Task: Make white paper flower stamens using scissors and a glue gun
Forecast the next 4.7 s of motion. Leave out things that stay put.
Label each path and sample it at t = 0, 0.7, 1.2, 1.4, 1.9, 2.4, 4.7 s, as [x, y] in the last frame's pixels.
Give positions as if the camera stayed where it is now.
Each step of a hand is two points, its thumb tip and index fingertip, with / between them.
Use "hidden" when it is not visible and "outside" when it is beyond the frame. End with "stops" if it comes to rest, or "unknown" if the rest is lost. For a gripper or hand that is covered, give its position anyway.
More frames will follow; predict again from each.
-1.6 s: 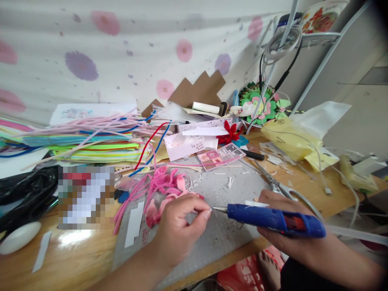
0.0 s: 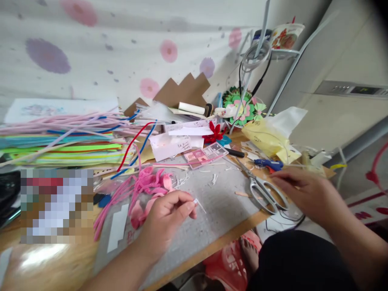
silver scissors: [258, 185] [258, 185] [258, 185] [258, 185] [258, 185] [258, 185] [233, 257]
white paper stamen: [199, 205] [197, 207] [197, 207] [196, 206] [199, 208] [204, 209] [191, 200]
left hand: [193, 203]/[195, 210] [193, 206]/[195, 214] [193, 209]/[199, 215] [191, 208]/[198, 214] [194, 211]/[203, 219] [198, 205]/[199, 220] [191, 198]/[190, 205]
right hand: [271, 178]/[269, 179] [200, 204]/[199, 208] [203, 208]/[199, 216] [205, 210]/[198, 217] [207, 210]/[199, 216] [241, 188]/[238, 188] [239, 277]/[222, 257]

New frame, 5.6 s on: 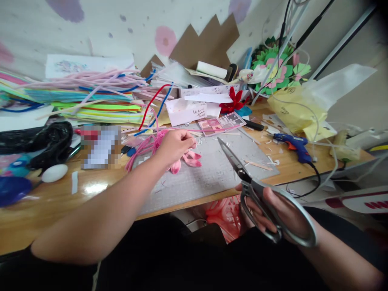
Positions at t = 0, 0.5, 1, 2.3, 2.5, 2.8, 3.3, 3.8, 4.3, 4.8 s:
silver scissors: [258, 194] [290, 182] hidden [287, 155] [276, 152] [272, 150] [269, 146] stops
white paper stamen: [196, 144] [193, 133] [194, 133] hidden hidden hidden hidden hidden hidden hidden
left hand: [196, 142]/[194, 145] [189, 136]/[189, 139] [188, 137]/[187, 140] [211, 146]/[212, 150] [193, 131]/[192, 137] [193, 136]/[193, 142] [204, 155]/[205, 159] [210, 164]/[208, 171] [208, 162]/[206, 167] [204, 155]/[206, 159]
right hand: [261, 189]/[246, 200] [284, 178]/[264, 185] unknown

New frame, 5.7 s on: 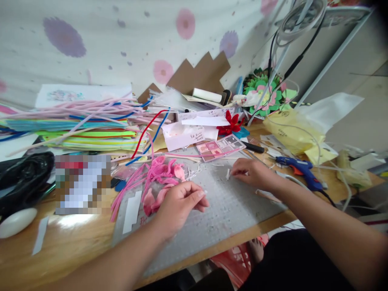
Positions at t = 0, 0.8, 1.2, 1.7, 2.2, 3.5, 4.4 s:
blue hot glue gun: [301, 170] [301, 170] [301, 170] [301, 170] [301, 170] [301, 170] [312, 160]
small white paper piece: [205, 193] [209, 197] [215, 203] [214, 201] [215, 202] [207, 192] [203, 189]
thin white stamen stem: [228, 174] [223, 183] [219, 192] [216, 194] [217, 197] [214, 193] [211, 191]
left hand: [205, 192]/[204, 199] [207, 196]/[210, 199] [212, 201]/[216, 205] [212, 200]/[216, 205] [212, 200]/[216, 206] [205, 191]/[206, 197] [203, 190]/[204, 197]
right hand: [235, 175]/[232, 178] [229, 183]/[227, 185] [223, 192]/[223, 194] [222, 196]/[220, 199] [223, 197]/[220, 201] [221, 192]/[222, 197] [311, 172]/[314, 171]

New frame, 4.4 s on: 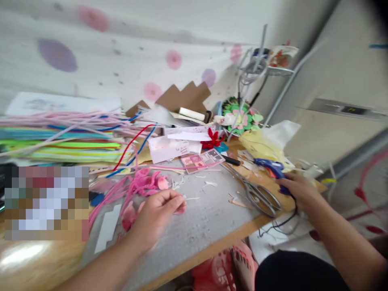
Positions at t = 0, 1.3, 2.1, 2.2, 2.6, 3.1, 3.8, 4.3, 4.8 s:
blue hot glue gun: [274, 171] [228, 214] [232, 215] [233, 216] [233, 216] [235, 217] [274, 176] [266, 180] [266, 180]
left hand: [184, 198]/[185, 205] [184, 202]/[186, 203] [186, 204]/[187, 207] [185, 204]/[187, 207] [186, 205]/[187, 207] [186, 205]/[187, 208] [185, 201]/[187, 204] [186, 203]/[188, 204] [187, 206]/[188, 209]
right hand: [274, 181]/[277, 180] [222, 225]/[223, 229] [223, 225]/[224, 233] [223, 225]/[225, 234] [224, 225]/[224, 232] [227, 224]/[225, 231] [264, 176]/[273, 183] [265, 172]/[267, 175] [194, 204]/[189, 209]

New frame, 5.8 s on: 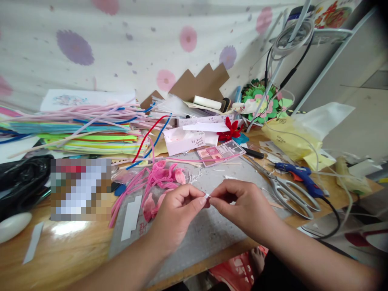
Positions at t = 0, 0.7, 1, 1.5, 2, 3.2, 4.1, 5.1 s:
small white paper piece: [207, 196] [211, 200] [211, 206] [212, 208] [215, 211] [208, 208] [210, 205] [213, 207]
thin white stamen stem: [209, 197] [213, 201] [214, 205] [216, 212] [218, 220] hidden hidden hidden
left hand: [205, 197]/[206, 200] [207, 203]/[209, 207] [207, 207]/[211, 214] [209, 208]/[210, 215] [211, 214]/[213, 220] [201, 210]/[208, 217] [205, 205]/[209, 213] [211, 207]/[212, 217]
right hand: [211, 200]/[210, 203] [215, 203]/[212, 204] [215, 205]/[215, 210] [215, 206]/[215, 210] [213, 212]/[216, 211] [214, 211]/[209, 213] [216, 207]/[209, 212] [218, 208]/[217, 214]

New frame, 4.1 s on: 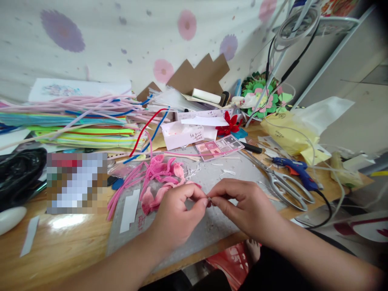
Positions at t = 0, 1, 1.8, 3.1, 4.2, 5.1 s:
right hand: [215, 200]/[207, 205] [217, 201]/[216, 207] [209, 201]/[203, 201] [214, 199]/[210, 207] stops

